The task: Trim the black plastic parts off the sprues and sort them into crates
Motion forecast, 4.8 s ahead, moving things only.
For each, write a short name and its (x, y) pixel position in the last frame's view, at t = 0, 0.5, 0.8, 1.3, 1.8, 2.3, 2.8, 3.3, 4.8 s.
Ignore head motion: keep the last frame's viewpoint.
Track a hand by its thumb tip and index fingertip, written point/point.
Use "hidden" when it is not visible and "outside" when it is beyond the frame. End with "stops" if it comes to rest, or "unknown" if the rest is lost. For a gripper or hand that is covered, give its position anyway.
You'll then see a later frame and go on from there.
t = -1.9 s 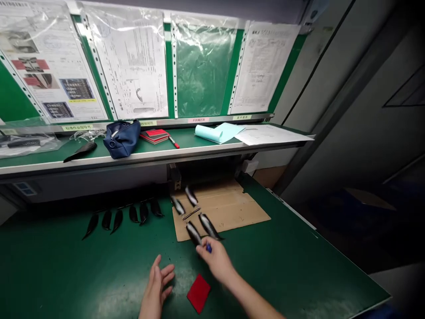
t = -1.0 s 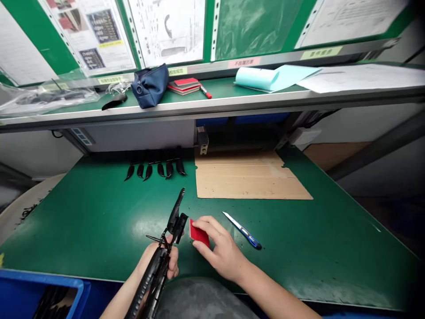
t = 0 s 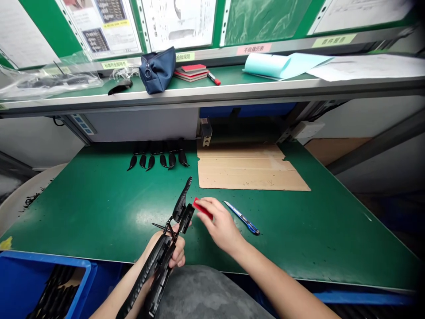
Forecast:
red sanding pad: (203, 209) (209, 210) (209, 220) (202, 218) stops
black plastic sprue with molded parts: (169, 231) (178, 228) (179, 222) (184, 238) (193, 226) (181, 217) (177, 205) (163, 224) (29, 186)
bunch of curved black plastic parts: hidden hidden hidden hidden hidden (211, 181) (191, 207) (174, 213) hidden
left hand: (179, 224)/(189, 233) (185, 220)/(195, 226) (187, 217)/(194, 229) (185, 213)/(188, 208) (195, 211)/(187, 226) (178, 203)/(168, 209) (171, 204)/(175, 211) (156, 210)/(150, 224) (133, 197)/(135, 195)
right hand: (201, 218)/(195, 208) (206, 206)/(200, 201) (206, 213)/(196, 210) (215, 210)/(206, 199) (193, 220)/(194, 219) (205, 188)/(202, 187) (188, 210)/(185, 199) (181, 219)/(169, 207) unknown

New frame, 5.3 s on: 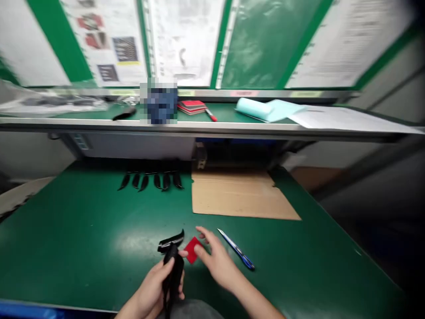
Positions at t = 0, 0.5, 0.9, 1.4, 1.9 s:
blue utility knife: (238, 251) (226, 239) (231, 249) (231, 258) (230, 263)
bunch of curved black plastic parts: (173, 276) (192, 280) (191, 298) (192, 308) (192, 315)
left hand: (175, 255)/(185, 251) (195, 262)/(205, 269) (199, 280)/(203, 307) (204, 289)/(213, 312) (204, 293)/(214, 305)
right hand: (198, 246)/(200, 228) (227, 241)/(223, 241) (207, 291)/(204, 261) (201, 285)/(212, 280) (202, 291)/(212, 287)

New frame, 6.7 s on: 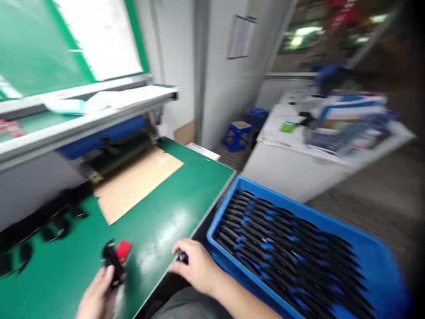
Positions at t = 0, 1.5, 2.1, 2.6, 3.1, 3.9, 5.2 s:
blue utility knife: (182, 257) (119, 238) hidden hidden (92, 276) (109, 242) (113, 218)
bunch of curved black plastic parts: (112, 262) (54, 288) (59, 281) (40, 292) (51, 273) (62, 260) (39, 267)
left hand: (113, 267)/(119, 266) (53, 295)/(55, 276) (58, 287)/(59, 270) (36, 300)/(39, 281) (44, 278)/(50, 262) (65, 266)/(56, 258) (31, 282)/(39, 258)
right hand: (172, 266)/(175, 255) (84, 282)/(109, 273) (91, 272)/(112, 266) (75, 269)/(98, 276) (72, 281)/(69, 287) (91, 255)/(93, 247) (69, 278)/(93, 252)

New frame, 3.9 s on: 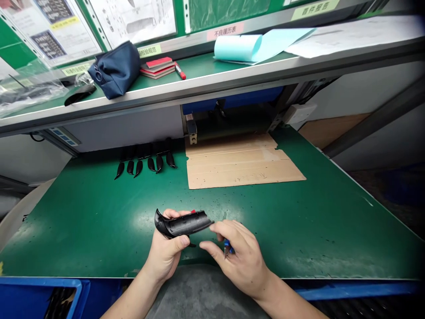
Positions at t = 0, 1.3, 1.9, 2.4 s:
blue utility knife: (227, 247) (232, 218) (231, 225) hidden
bunch of curved black plastic parts: (183, 224) (177, 228) (178, 231) (174, 231)
left hand: (187, 236)/(177, 215) (176, 245)/(174, 213) (181, 250)/(175, 217) (166, 249)/(165, 216)
right hand: (204, 241)/(209, 236) (189, 253)/(199, 230) (190, 246)/(199, 247) (196, 253)/(190, 240)

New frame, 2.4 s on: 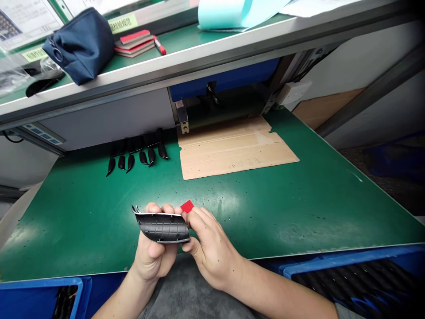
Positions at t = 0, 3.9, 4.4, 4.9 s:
left hand: (152, 248)/(153, 212) (187, 142)/(186, 139) (225, 106)/(219, 106) (163, 192)/(176, 192)

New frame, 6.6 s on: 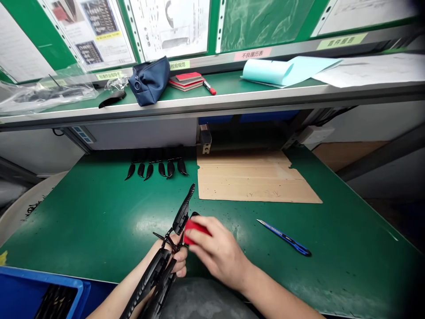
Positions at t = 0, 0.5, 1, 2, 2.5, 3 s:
red sanding pad: (195, 232) (199, 227) (202, 232) (202, 236) (201, 238) hidden
black plastic sprue with molded parts: (173, 245) (173, 239) (172, 245) (188, 257) (176, 236) (166, 216)
left hand: (184, 228)/(188, 241) (185, 226)/(191, 234) (187, 231)/(194, 238) (191, 227)/(183, 234) (173, 217)/(164, 225) (160, 216)/(159, 227)
right hand: (195, 246)/(186, 235) (196, 223)/(196, 224) (200, 230)/(192, 226) (197, 233)/(192, 229) (205, 205)/(204, 204) (180, 228)/(178, 217)

